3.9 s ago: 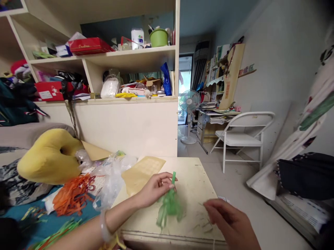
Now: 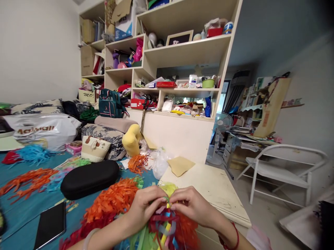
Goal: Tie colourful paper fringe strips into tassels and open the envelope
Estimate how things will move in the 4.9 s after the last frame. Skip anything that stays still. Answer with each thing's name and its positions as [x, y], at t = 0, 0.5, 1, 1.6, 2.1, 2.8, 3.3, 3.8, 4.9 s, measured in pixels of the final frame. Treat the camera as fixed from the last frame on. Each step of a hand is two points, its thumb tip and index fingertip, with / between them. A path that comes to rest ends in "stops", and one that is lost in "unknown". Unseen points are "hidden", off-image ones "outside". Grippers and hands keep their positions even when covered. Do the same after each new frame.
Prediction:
green paper tassel: [144, 238] [133, 235] [142, 234] [133, 234] [123, 246] [129, 229] [126, 223] [80, 216] [113, 224]
multicoloured paper tassel bunch: [164, 224] [163, 229] [165, 234] outside outside [169, 248] [159, 246] outside [151, 229]
white ribbon string: hidden hidden hidden [173, 191] [172, 201] [174, 195] [167, 204] hidden hidden
left hand: [166, 198]/[168, 203] [170, 222]/[165, 220] [175, 211]/[165, 219] [168, 193]/[159, 205] [173, 204]/[169, 209] [165, 186]/[165, 197] [158, 167]/[149, 180] [140, 165]/[126, 180] [148, 181]/[142, 191]
right hand: [169, 206]/[166, 210] [170, 206]/[167, 209] [170, 200]/[168, 202] [173, 178]/[172, 183] [171, 209]/[177, 199] [186, 210]/[185, 212] [177, 241]/[176, 249] unknown

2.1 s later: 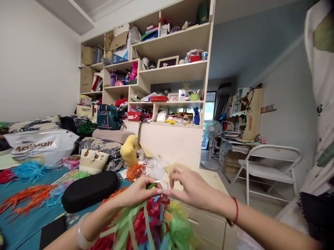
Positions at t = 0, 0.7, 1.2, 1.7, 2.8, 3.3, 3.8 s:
green paper tassel: [130, 222] [133, 216] [131, 211] [99, 201] [119, 217] [120, 160] hidden
multicoloured paper tassel bunch: [157, 226] [162, 221] [154, 222] [134, 223] [149, 217] [141, 162] hidden
white ribbon string: [165, 189] [168, 188] [162, 197] hidden hidden hidden [221, 178]
left hand: [165, 190]/[163, 197] [160, 181]/[161, 192] [154, 166]/[147, 179] [140, 165]/[129, 178] [146, 181]/[142, 191] [150, 130]/[148, 137] unknown
right hand: [164, 194]/[169, 188] [177, 199]/[177, 202] [172, 225]/[171, 232] unknown

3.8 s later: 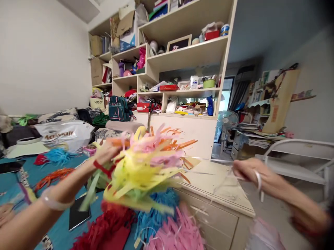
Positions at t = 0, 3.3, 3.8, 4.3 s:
multicoloured paper tassel bunch: hidden [173, 232] [180, 245] outside
white ribbon string: [245, 177] [192, 187] [180, 210] [186, 227]
right hand: [228, 160]/[239, 179] [207, 193]/[205, 185] [188, 208]/[188, 220] [188, 228]/[188, 238]

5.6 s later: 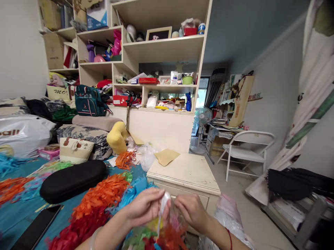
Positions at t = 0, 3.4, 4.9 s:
white ribbon string: [164, 205] [147, 216] [147, 216]

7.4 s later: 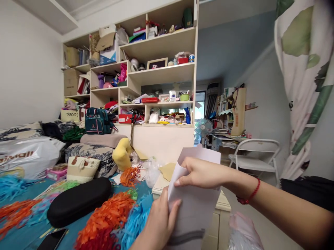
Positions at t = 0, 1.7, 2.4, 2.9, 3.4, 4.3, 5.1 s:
white envelope: [194, 198] [178, 213] [182, 222] [183, 223] [183, 224] [179, 230] [186, 239]
right hand: [173, 184]/[183, 191] [201, 215]/[206, 199] [211, 218]/[210, 213] [209, 222]/[210, 224] [209, 224]/[208, 224] [201, 226]/[200, 223] [206, 242]/[197, 243]

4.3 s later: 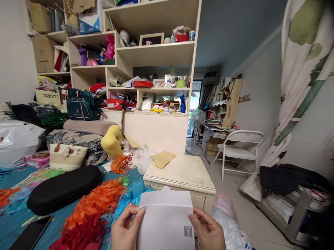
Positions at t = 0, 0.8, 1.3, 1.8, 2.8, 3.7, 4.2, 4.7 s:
white envelope: [166, 222] [173, 234] [168, 236] [172, 242] [175, 229] [179, 238] [179, 238] [176, 238]
left hand: [146, 208]/[142, 215] [152, 212]/[158, 220] [169, 213]/[165, 226] [169, 217]/[173, 220] [174, 204]/[177, 205] [173, 245]/[174, 224] [172, 244]/[177, 221] [168, 209]/[167, 226]
right hand: [189, 213]/[188, 209] [193, 228]/[184, 229] [179, 218]/[172, 221] [182, 221]/[181, 230] [188, 195]/[184, 191] [185, 226]/[185, 226] [174, 222]/[187, 231] [174, 215]/[190, 226]

